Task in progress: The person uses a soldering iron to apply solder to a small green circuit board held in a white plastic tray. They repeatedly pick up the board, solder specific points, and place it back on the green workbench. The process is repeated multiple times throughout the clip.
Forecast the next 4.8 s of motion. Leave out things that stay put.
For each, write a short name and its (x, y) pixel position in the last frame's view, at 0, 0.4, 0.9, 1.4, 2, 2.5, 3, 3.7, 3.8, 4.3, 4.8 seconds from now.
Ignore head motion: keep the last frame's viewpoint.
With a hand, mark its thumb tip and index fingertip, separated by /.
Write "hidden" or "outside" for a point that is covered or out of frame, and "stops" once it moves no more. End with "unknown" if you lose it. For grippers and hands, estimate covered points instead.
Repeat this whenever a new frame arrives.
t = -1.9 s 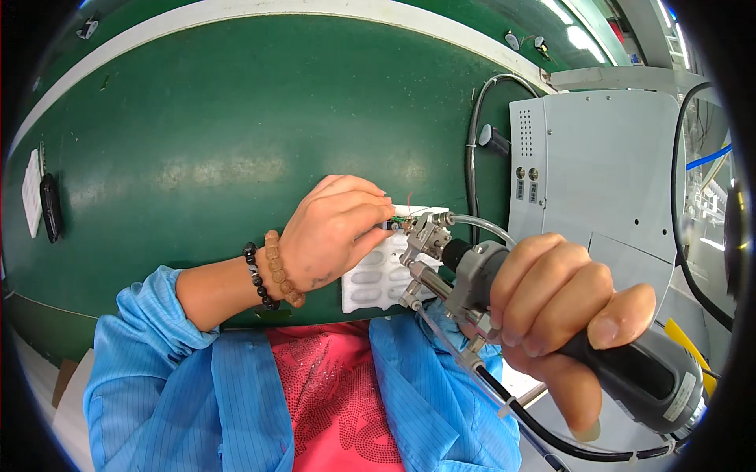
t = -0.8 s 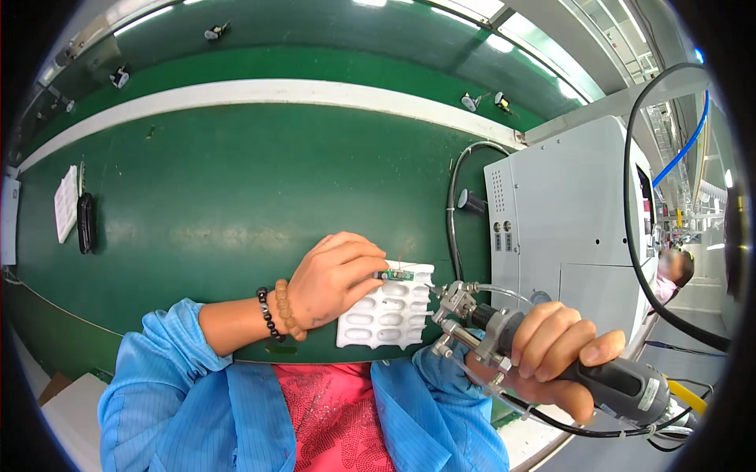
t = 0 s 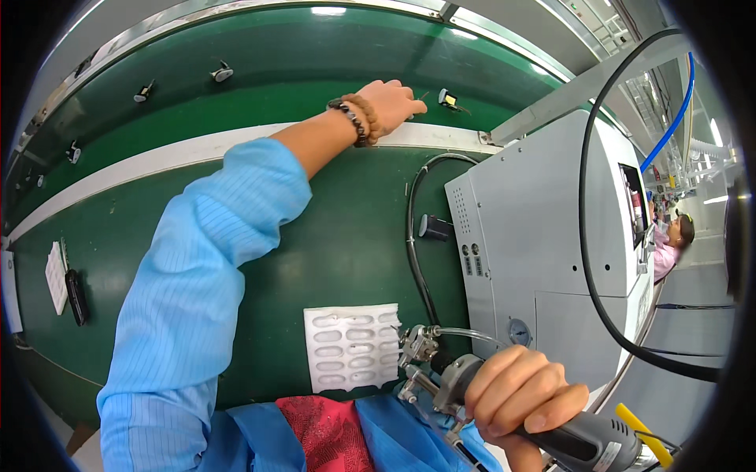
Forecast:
handheld electric tool with feed tube: (520, 407) (522, 404) (496, 425) (468, 414) (426, 395) (387, 385) (501, 424) (512, 398) (518, 391) (519, 394) (494, 409)
white plastic tray: (352, 347) (352, 347) (352, 347) (353, 352) (343, 356) (337, 358) (341, 355) (356, 346) (356, 346) (356, 346) (355, 356)
small green circuit board assembly: (412, 109) (382, 130) (349, 320) (353, 324) (343, 323) (340, 323) (346, 315) (207, 79) stops
small green circuit board assembly: (449, 100) (449, 100) (449, 100) (449, 100) (449, 100) (449, 100) (449, 100) (373, 91) (380, 87) (366, 233) (361, 328)
left hand: (399, 115)/(416, 107) (386, 138)/(389, 124) (337, 327)/(345, 308) (345, 330)/(349, 308) (345, 332)/(348, 310) (343, 332)/(349, 308) (337, 320)/(335, 295) (358, 97)/(367, 79) (368, 93)/(376, 78) (345, 228)/(351, 209) (349, 328)/(357, 309)
right hand: (519, 464)/(530, 420) outside/(533, 419) outside/(534, 444) outside/(508, 438) outside/(455, 417) outside/(411, 396) outside/(545, 437) (508, 463)/(531, 410) (515, 464)/(533, 411) outside/(550, 407) outside/(538, 424)

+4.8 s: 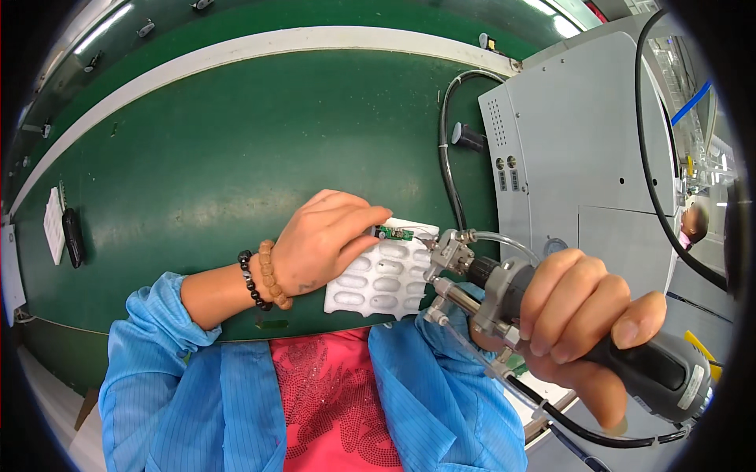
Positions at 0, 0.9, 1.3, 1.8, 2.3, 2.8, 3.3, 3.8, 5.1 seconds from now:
handheld electric tool with feed tube: (567, 321) (499, 275) (540, 323) (580, 340) (589, 323) (585, 306) (570, 319) (530, 307) (575, 350)
small green circuit board assembly: (393, 232) (381, 227) (383, 230) (397, 217) (146, 45) stops
small green circuit board assembly: (487, 42) (487, 42) (487, 42) (487, 42) (487, 42) (445, 12) (396, 216) (394, 233) (391, 229)
left hand: (372, 241)/(384, 216) (374, 243)/(385, 216) (377, 245)/(385, 218) (371, 230)/(380, 205) (378, 8)/outside (435, 20)/(432, 10) (373, 225)/(383, 205) (378, 247)/(387, 223) (379, 240)/(384, 218)
right hand: (585, 443)/(624, 335) (534, 421)/(555, 295) (563, 454)/(605, 355) (594, 442)/(626, 359) (583, 412)/(603, 342) (588, 394)/(604, 331) (583, 427)/(615, 341) (549, 439)/(587, 332) (595, 456)/(626, 377)

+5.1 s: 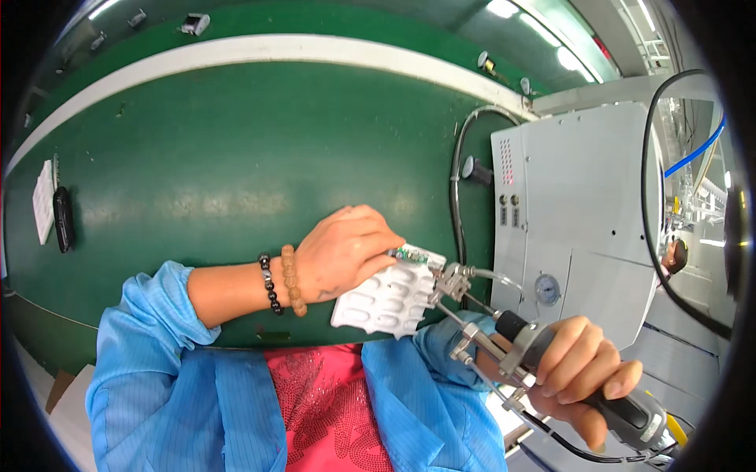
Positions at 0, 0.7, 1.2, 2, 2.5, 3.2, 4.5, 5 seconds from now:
handheld electric tool with feed tube: (567, 368) (577, 345) (576, 340) (558, 350) (532, 320) (534, 304) (573, 338) (575, 346)
white plastic tray: (385, 293) (405, 280) (405, 280) (393, 299) (381, 294) (380, 295) (420, 281) (420, 281)
small green circuit board assembly: (409, 255) (179, 26) stops
small green circuit board assembly: (486, 61) (486, 61) (483, 61) (414, 262) (406, 256) (408, 255) outside outside
small green circuit board assembly: (526, 86) (526, 86) (526, 86) (526, 86) (526, 86) (526, 86) (473, 55) (471, 151)
left hand: (389, 262)/(396, 242) (439, 51)/(450, 36) (471, 66)/(474, 58) (386, 266)/(401, 249) (386, 268)/(400, 248) (390, 268)/(404, 248) (453, 67)/(460, 54) (435, 150)/(460, 118)
right hand: (586, 453)/(609, 389) (572, 408)/(587, 358) (578, 420)/(599, 355) (568, 445)/(600, 365) (556, 425)/(578, 333) (568, 416)/(585, 313) (579, 426)/(597, 355) (580, 424)/(600, 357)

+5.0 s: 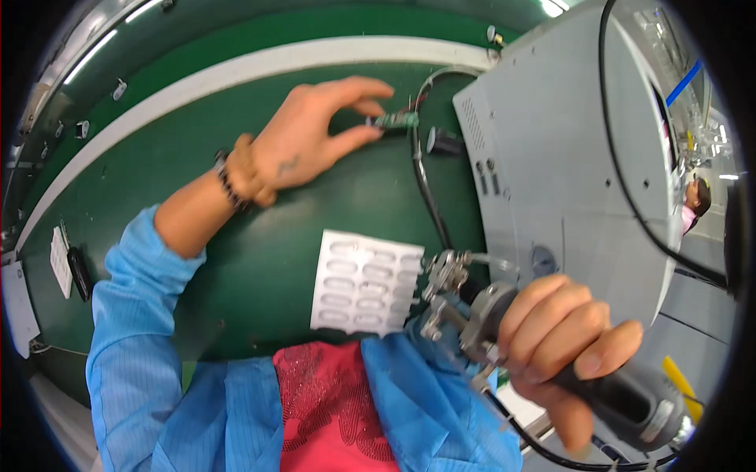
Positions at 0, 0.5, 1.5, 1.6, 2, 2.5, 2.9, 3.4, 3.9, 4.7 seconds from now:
handheld electric tool with feed tube: (549, 348) (531, 352) (461, 318) (460, 316) (459, 312) (430, 297) (440, 285) (534, 363) (532, 359) (536, 338)
white plastic tray: (366, 283) (358, 290) (348, 291) (347, 291) (346, 291) (347, 288) (346, 292) (355, 289) (361, 282) (361, 282)
small green circuit board assembly: (393, 123) (372, 251) (368, 252) (366, 251) (363, 251) (361, 247) (359, 247) (357, 250) (224, 160) (101, 69)
small green circuit board assembly: (494, 38) (494, 38) (494, 38) (494, 38) (494, 38) (494, 38) (494, 38) (494, 38) (494, 38) (400, 51)
left hand: (368, 131)/(384, 89) (354, 259)/(372, 225) (361, 266)/(361, 244) (360, 266)/(361, 244) (357, 265)/(359, 244) (355, 262)/(358, 240) (356, 265)/(358, 245) (349, 259)/(346, 233) (215, 27)/outside (386, 57)/(391, 40)
right hand: (553, 453)/(584, 366) outside/(588, 384) (499, 470)/(506, 357) (498, 471)/(508, 351) (501, 470)/(510, 343) (469, 454)/(481, 340) (478, 471)/(487, 311) outside/(591, 423) (542, 458)/(565, 376) (563, 463)/(582, 384)

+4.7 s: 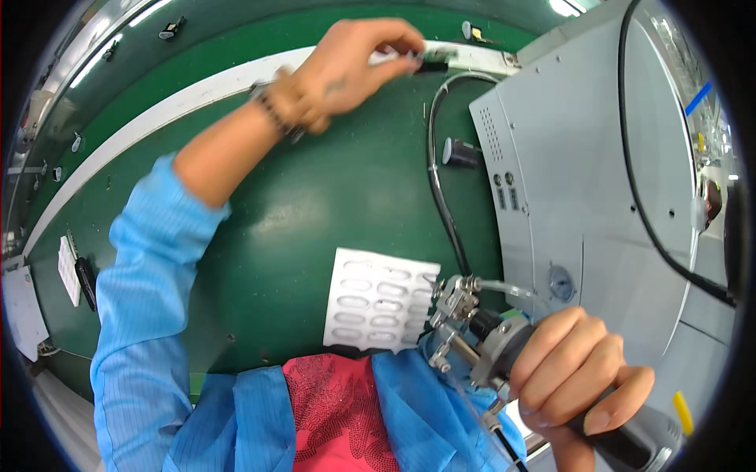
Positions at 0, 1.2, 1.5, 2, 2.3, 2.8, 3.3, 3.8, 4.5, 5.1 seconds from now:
handheld electric tool with feed tube: (555, 380) (495, 370) (503, 353) (472, 337) (545, 386) (560, 412) (563, 399) (557, 384) (505, 385) (460, 357)
white plastic tray: (379, 300) (372, 311) (367, 310) (366, 310) (371, 307) (374, 299) (374, 299) (374, 299) (371, 310) (362, 310)
small green circuit board assembly: (430, 59) (384, 274) (381, 271) (374, 267) (372, 268) (332, 222) (125, 60) stops
small green circuit board assembly: (472, 32) (472, 32) (472, 32) (472, 32) (472, 32) (472, 32) (396, 22) (420, 132) (386, 274) (375, 270)
left hand: (416, 65)/(421, 47) (379, 285)/(386, 261) (377, 283)/(383, 260) (376, 281)/(381, 261) (375, 279)/(381, 258) (328, 228)/(324, 200) (385, 35)/(392, 15) (411, 144)/(421, 119) (377, 283)/(381, 258) (374, 282)/(379, 260)
right hand: outside/(595, 433) outside/(539, 422) outside/(560, 400) outside/(523, 379) outside/(603, 442) outside/(605, 435) outside/(595, 426) outside/(602, 414) outside/(562, 438) outside/(496, 420)

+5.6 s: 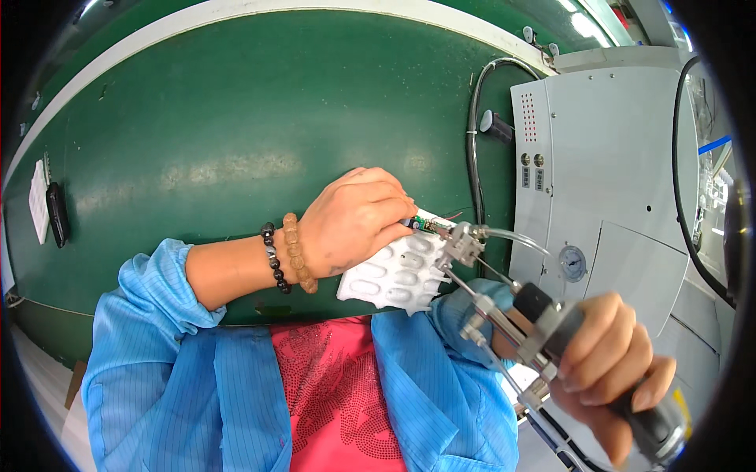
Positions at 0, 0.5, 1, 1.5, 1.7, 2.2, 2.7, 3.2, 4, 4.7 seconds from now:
handheld electric tool with feed tube: (585, 354) (592, 370) (607, 353) (608, 339) (600, 348) (592, 370) (577, 338) (571, 311) (589, 382) (590, 370)
white plastic tray: (395, 263) (406, 253) (406, 253) (406, 253) (406, 253) (406, 262) (395, 263) (389, 261) (399, 241) outside
small green circuit board assembly: (425, 224) (365, 40) outside stops
small green circuit board assembly: (529, 35) (529, 35) (522, 24) (521, 20) (491, 77) (439, 233) (435, 230) (425, 220) (427, 205) outside
left hand: (402, 234)/(412, 214) (337, 63)/(331, 37) (488, 19)/(508, 14) (513, 28)/(514, 17) (466, 93)/(473, 74) (395, 229)/(418, 212) (401, 234)/(419, 213) (400, 232)/(418, 208) (401, 197)/(411, 172) outside
right hand: (594, 467)/(638, 395) (578, 444)/(619, 379) (600, 448)/(630, 383) (610, 437)/(636, 377) (603, 425)/(623, 377) (588, 453)/(624, 391) (570, 453)/(619, 368) (578, 438)/(623, 335) (593, 466)/(625, 416) (584, 440)/(611, 377)

